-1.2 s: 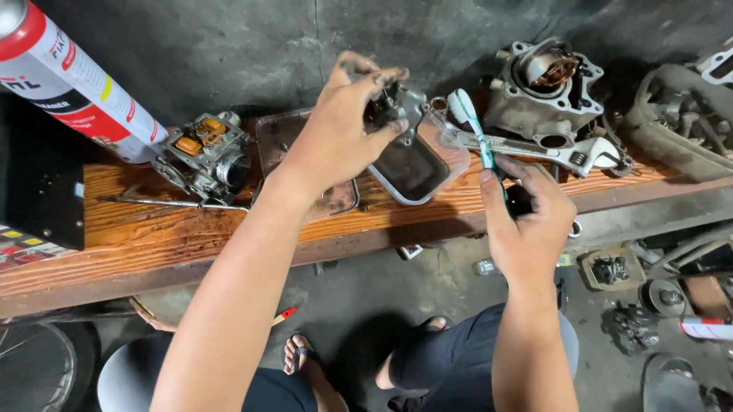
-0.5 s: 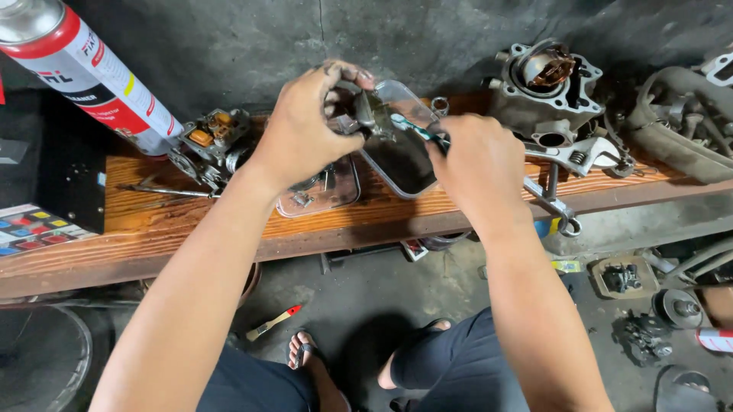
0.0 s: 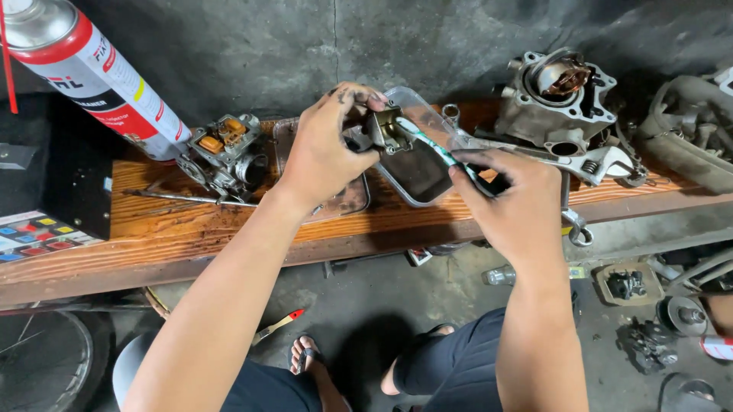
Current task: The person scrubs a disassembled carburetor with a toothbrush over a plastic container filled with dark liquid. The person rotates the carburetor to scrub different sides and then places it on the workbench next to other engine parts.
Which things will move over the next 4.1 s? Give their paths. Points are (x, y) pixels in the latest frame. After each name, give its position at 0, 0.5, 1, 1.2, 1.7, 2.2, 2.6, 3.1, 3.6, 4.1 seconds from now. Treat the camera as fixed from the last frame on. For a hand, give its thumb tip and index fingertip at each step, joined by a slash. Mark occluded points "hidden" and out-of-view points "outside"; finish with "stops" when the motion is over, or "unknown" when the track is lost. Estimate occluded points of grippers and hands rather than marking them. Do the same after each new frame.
green and white toothbrush: (441, 152) (457, 145) (450, 148) (435, 151) (448, 158) (448, 165) (432, 159) stops
small metal carburetor float bowl: (384, 126) (381, 119) (400, 117) (405, 118) (407, 115) (414, 119) (331, 97) (317, 128) (307, 145) (271, 150)
left hand: (375, 146)/(374, 113) (380, 136)/(395, 102) (402, 134)/(412, 99) (396, 136)/(385, 125) (396, 118)/(403, 103) (400, 128)/(412, 103) (325, 102)/(311, 71) (294, 123)/(305, 106) (282, 129)/(298, 121) (266, 150)/(204, 91)
right hand: (446, 166)/(452, 160) (475, 164)/(473, 155) (456, 162)/(454, 149) (438, 163)/(436, 149) (441, 166)/(441, 152) (464, 158)/(459, 150) (481, 163)/(478, 157) (340, 213)/(339, 209) (317, 245)/(312, 235) (324, 244)/(318, 236)

